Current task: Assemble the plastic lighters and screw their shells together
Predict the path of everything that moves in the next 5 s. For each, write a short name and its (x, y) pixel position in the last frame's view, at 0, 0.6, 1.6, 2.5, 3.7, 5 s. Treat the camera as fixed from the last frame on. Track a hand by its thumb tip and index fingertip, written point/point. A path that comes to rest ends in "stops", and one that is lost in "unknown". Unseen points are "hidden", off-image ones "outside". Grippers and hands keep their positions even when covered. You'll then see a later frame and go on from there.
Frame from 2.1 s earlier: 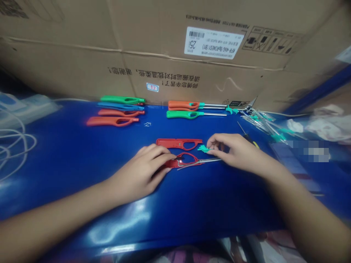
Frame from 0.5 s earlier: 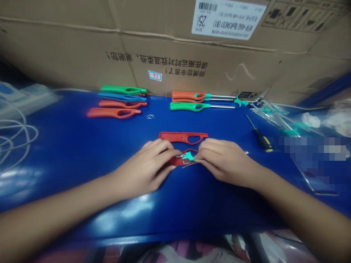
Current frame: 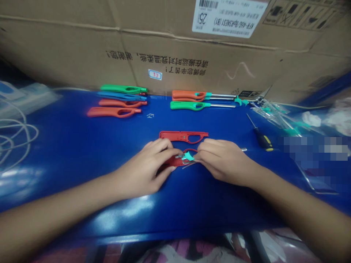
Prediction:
red lighter body with metal nozzle: (177, 160) (177, 161) (180, 159) (183, 156) (173, 161) (175, 175)
green plastic trigger: (188, 156) (187, 157) (190, 157) (190, 158) hidden (189, 166)
left hand: (173, 165)/(183, 156) (173, 165)/(184, 155) (173, 167)/(190, 159) (164, 170)/(188, 164) (183, 168)/(190, 159) (176, 157)/(182, 164)
right hand: (199, 159)/(199, 162) (198, 163)/(197, 165) (200, 163)/(199, 162) (257, 118)/(263, 112) (187, 165)/(190, 161) (195, 159)/(191, 160)

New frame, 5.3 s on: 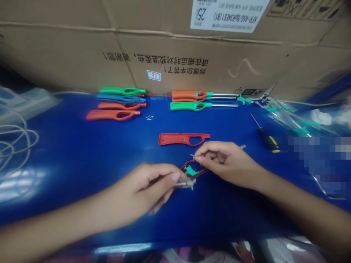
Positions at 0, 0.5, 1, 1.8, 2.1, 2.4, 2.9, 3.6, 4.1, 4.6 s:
red lighter body with metal nozzle: (184, 173) (182, 172) (180, 153) (182, 155) stops
green plastic trigger: (191, 170) (193, 169) (189, 156) stops
clear lighter gas tank: (183, 184) (178, 167) (174, 162) (175, 160) (175, 161) (174, 159) (175, 163) stops
left hand: (181, 175)/(188, 187) (177, 165)/(184, 164) (179, 164)/(183, 160) (179, 163)/(184, 157) (179, 162)/(184, 158) (177, 160)/(184, 155) (180, 165)/(186, 158) stops
right hand: (195, 160)/(194, 162) (193, 163)/(195, 165) (195, 162)/(195, 165) (197, 169)/(193, 169) (197, 164)/(192, 165) (200, 162)/(195, 164) (199, 163)/(196, 167) stops

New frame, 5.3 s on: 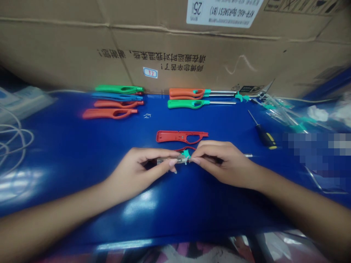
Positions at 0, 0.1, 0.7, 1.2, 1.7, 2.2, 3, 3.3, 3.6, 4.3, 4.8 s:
right hand: (196, 160)/(193, 165) (196, 160)/(193, 164) (193, 160)/(190, 163) (193, 159)/(190, 163) (193, 161)/(192, 167) (192, 161)/(191, 167) (191, 154)/(191, 161) stops

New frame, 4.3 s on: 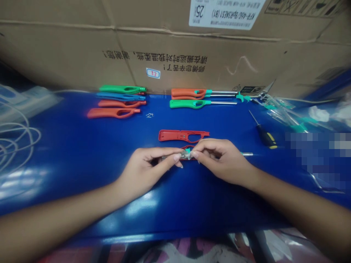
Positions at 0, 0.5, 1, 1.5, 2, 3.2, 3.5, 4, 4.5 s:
clear lighter gas tank: (176, 156) (176, 156) (177, 155) (174, 154) (168, 155) (169, 158) stops
left hand: (180, 157)/(186, 153) (179, 158)/(186, 152) (179, 157)/(186, 152) (177, 154)/(183, 151) (169, 155)/(170, 153) (170, 156)/(174, 156) (171, 158)/(174, 157) (172, 159)/(174, 156) (175, 168)/(187, 161)
right hand: (193, 153)/(193, 161) (194, 153)/(192, 161) (192, 153)/(192, 159) (197, 157)/(190, 145) (197, 165)/(185, 150) (193, 170)/(178, 156) (193, 170)/(180, 160) (201, 161)/(195, 155) (204, 155)/(200, 157)

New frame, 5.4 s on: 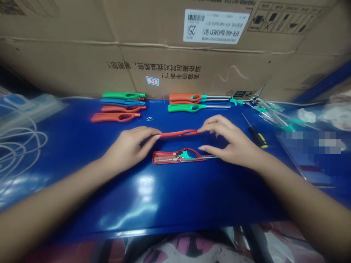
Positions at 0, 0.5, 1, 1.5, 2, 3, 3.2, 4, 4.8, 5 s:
red lighter shell cover: (178, 134) (176, 148) (174, 156) (175, 156) (177, 154) (179, 152) (178, 153) (178, 153) (175, 153) (174, 153)
green nozzle collar: hidden hidden hidden hidden hidden (240, 145) (235, 143) (231, 137) hidden hidden
left hand: (158, 139)/(161, 137) (161, 140)/(164, 143) (167, 163)/(170, 154) (168, 164)/(170, 155) (169, 162)/(169, 155) (172, 160)/(179, 153) (173, 163)/(180, 156) (174, 153)/(179, 148) (170, 163)/(180, 153) (170, 163)/(179, 153)
right hand: (202, 148)/(198, 135) (193, 156)/(186, 140) (190, 163)/(185, 151) (191, 163)/(184, 150) (190, 161)/(186, 150) (190, 158)/(191, 151) (190, 157)/(191, 154) (192, 157)/(184, 149) (196, 154)/(193, 149) (199, 152)/(197, 151)

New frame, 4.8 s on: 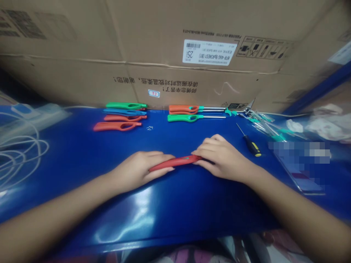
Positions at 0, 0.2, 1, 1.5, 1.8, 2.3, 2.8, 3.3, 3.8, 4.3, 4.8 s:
red lighter body with metal nozzle: (174, 163) (174, 164) (176, 164) (170, 155) (169, 154) (171, 165) (171, 165) (171, 176) (172, 162) (177, 154) (177, 155)
red lighter shell cover: (174, 161) (174, 161) (176, 162) (170, 153) (169, 153) (171, 163) (171, 164) (171, 175) (172, 160) (177, 152) (177, 155)
green plastic trigger: hidden hidden hidden hidden hidden hidden (175, 165) (178, 176) (178, 160) (187, 153) (186, 155)
green nozzle collar: hidden hidden hidden (210, 147) (207, 147) (195, 160) (195, 163) (195, 172) (196, 157) (205, 149) (203, 151)
left hand: (170, 171)/(179, 161) (170, 171)/(178, 161) (169, 169)/(177, 159) (166, 161)/(170, 151) (164, 160)/(169, 151) (172, 171)/(177, 165) (177, 175)/(172, 181) (174, 181)/(178, 177) (173, 169)/(177, 155) (168, 161)/(171, 147) (169, 163)/(174, 151)
right hand: (194, 162)/(191, 157) (197, 160)/(195, 159) (196, 159)/(199, 162) (202, 156)/(203, 146) (209, 147)/(208, 146) (193, 164)/(193, 161) (196, 165)/(193, 163) (195, 174)/(198, 177) (195, 161)/(195, 160) (203, 152)/(203, 150) (201, 155)/(203, 154)

